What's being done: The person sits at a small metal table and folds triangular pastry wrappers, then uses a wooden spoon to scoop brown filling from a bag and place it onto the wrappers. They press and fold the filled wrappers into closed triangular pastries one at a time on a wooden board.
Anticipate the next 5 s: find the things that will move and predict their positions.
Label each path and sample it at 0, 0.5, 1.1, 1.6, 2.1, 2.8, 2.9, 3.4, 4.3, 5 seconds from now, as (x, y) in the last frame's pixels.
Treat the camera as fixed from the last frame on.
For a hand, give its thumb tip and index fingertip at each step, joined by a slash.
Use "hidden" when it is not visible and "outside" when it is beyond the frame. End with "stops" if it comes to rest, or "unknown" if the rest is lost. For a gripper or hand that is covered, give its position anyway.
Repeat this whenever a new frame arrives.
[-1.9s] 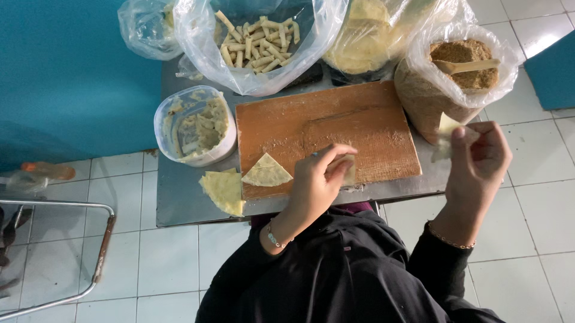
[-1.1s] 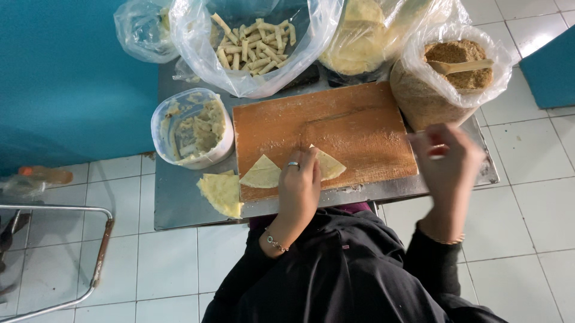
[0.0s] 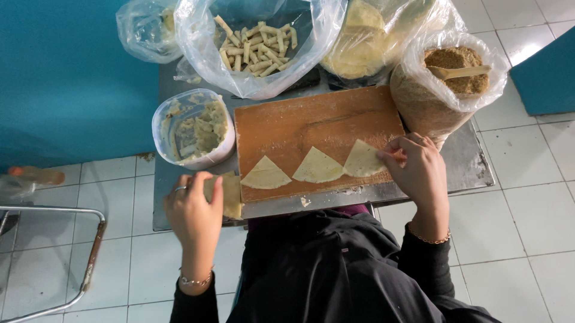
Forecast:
triangular pastry wrapper: (363, 161) (371, 156) (377, 156) stops
stack of yellow pastry wrappers: (226, 194) (226, 194) (227, 192) (225, 193) (227, 189) (314, 169) (315, 171) (322, 176) (331, 176) (343, 180)
left hand: (219, 179)/(209, 178) (221, 187)/(204, 180) (222, 186)/(208, 175) (220, 186)/(207, 181) (221, 185)/(210, 181) (315, 194)/(305, 164) (315, 191)/(307, 168) (318, 194)/(312, 184) (320, 210)/(315, 190) (328, 204)/(323, 203)
right hand: (380, 156)/(391, 153) (391, 150)/(404, 139) (329, 159)/(336, 151) (327, 159)/(330, 154) (310, 182)/(313, 168) (327, 186)/(328, 175) (328, 184)/(330, 173) (325, 196)/(328, 184) (330, 197)/(331, 187) (341, 203)/(343, 199)

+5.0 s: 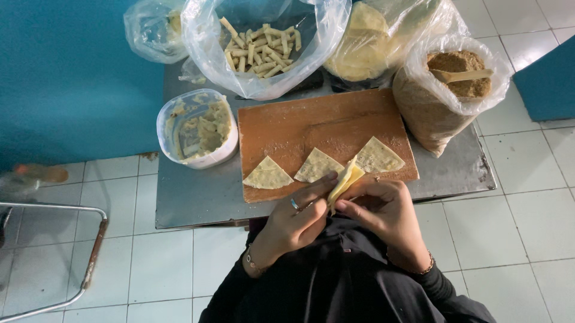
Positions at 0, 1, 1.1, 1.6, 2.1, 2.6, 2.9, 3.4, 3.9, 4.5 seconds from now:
stack of yellow pastry wrappers: (345, 181) (329, 178) (327, 178) (324, 176) (320, 180) (319, 176) (317, 179) (302, 176) (266, 172) (260, 168)
triangular pastry wrapper: hidden hidden hidden hidden hidden hidden (338, 182) (346, 178) (366, 174) (371, 127)
left hand: (329, 205)/(324, 204) (326, 194)/(317, 190) (326, 192)/(312, 185) (320, 190)/(309, 184) (319, 190)/(312, 189) (317, 192)/(308, 190) (308, 191)/(298, 189) (287, 185)/(272, 179) (246, 180)/(230, 175) (241, 174)/(227, 169)
right hand: (342, 205)/(344, 201) (335, 193)/(336, 187) (332, 194)/(335, 187) (335, 194)/(338, 185) (341, 185)/(339, 180) (332, 184)/(342, 186) (344, 181)/(356, 186) (360, 178)/(363, 174) (387, 175)/(385, 164) (364, 108)/(364, 109)

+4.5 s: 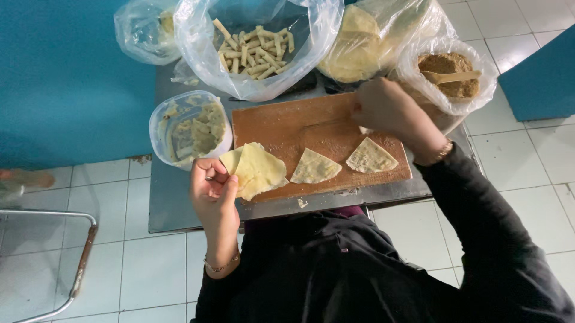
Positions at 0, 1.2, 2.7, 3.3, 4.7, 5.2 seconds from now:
stack of yellow pastry wrappers: (254, 170) (288, 171) (291, 167) (230, 155) (216, 161) (137, 183)
triangular pastry wrapper: (364, 128) (339, 127) stops
torn pastry wrapper strip: hidden hidden hidden (254, 179) (272, 180) (196, 107)
left hand: (235, 176)/(221, 171) (277, 179)/(266, 175) (286, 191)/(285, 192) (224, 175)/(213, 178) (198, 169)/(203, 151) (119, 199)/(120, 177)
right hand: (357, 109)/(357, 110) (319, 165)/(316, 153) (314, 168)/(313, 148) (294, 186)/(293, 178) (289, 176)/(298, 173) (181, 83)/(188, 72)

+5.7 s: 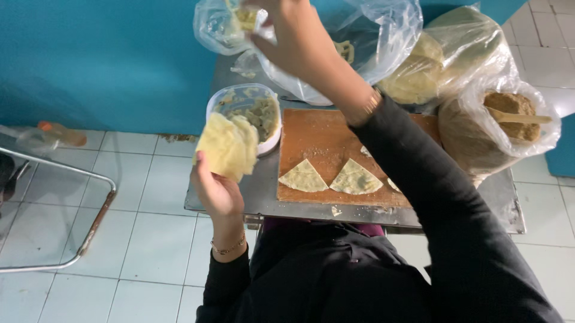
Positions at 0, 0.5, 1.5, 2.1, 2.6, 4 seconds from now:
stack of yellow pastry wrappers: (227, 146) (317, 186) (342, 195) (346, 184) (342, 189) (341, 204)
left hand: (198, 154)/(214, 137) (285, 163)/(305, 170) (319, 219)/(334, 184) (325, 193)/(327, 192) (331, 201)/(335, 196) (336, 213)/(343, 206)

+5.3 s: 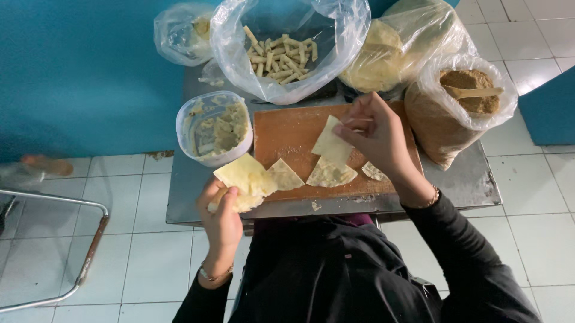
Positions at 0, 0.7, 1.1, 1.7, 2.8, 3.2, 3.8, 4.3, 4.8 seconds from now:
triangular pastry wrapper: (373, 171) (373, 171) (373, 171) (403, 179) (373, 188) (388, 150) (387, 169) stops
stack of yellow pastry wrappers: (243, 183) (232, 186) (229, 191) stops
triangular pastry wrapper: (332, 143) (294, 138) (304, 135) stops
left hand: (232, 190)/(234, 182) (224, 189)/(218, 183) (257, 186)/(253, 178) (406, 183)/(402, 175) (371, 187)/(367, 176) (369, 159)/(372, 154) (351, 187)/(351, 176) (157, 101)/(173, 92) (166, 121)/(194, 97)
right hand: (341, 128)/(356, 112) (291, 138)/(288, 115) (337, 104)/(331, 98) (345, 100)/(341, 95) (383, 190)/(388, 176) (405, 163)/(408, 156) (410, 185)/(409, 176) (390, 164)/(376, 154) (307, 158)/(283, 145)

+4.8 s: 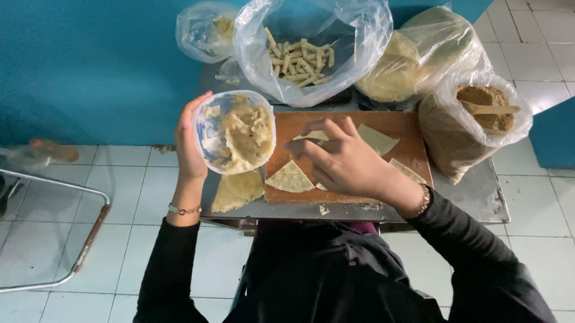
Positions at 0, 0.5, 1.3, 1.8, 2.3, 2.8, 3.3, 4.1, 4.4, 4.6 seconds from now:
left hand: (179, 115)/(207, 93) (189, 122)/(212, 99) (195, 123)/(214, 99) (195, 124)/(214, 99) (199, 123)/(214, 98) (193, 108)/(214, 92) (182, 92)/(211, 88) (185, 92)/(211, 91) stops
right hand: (316, 162)/(293, 147) (270, 164)/(248, 149) (271, 164)/(263, 150) (279, 160)/(267, 148) (283, 172)/(270, 161) (301, 172)/(284, 158) (291, 167)/(273, 147) (278, 174)/(268, 154) (310, 170)/(295, 150) (317, 173)/(298, 157)

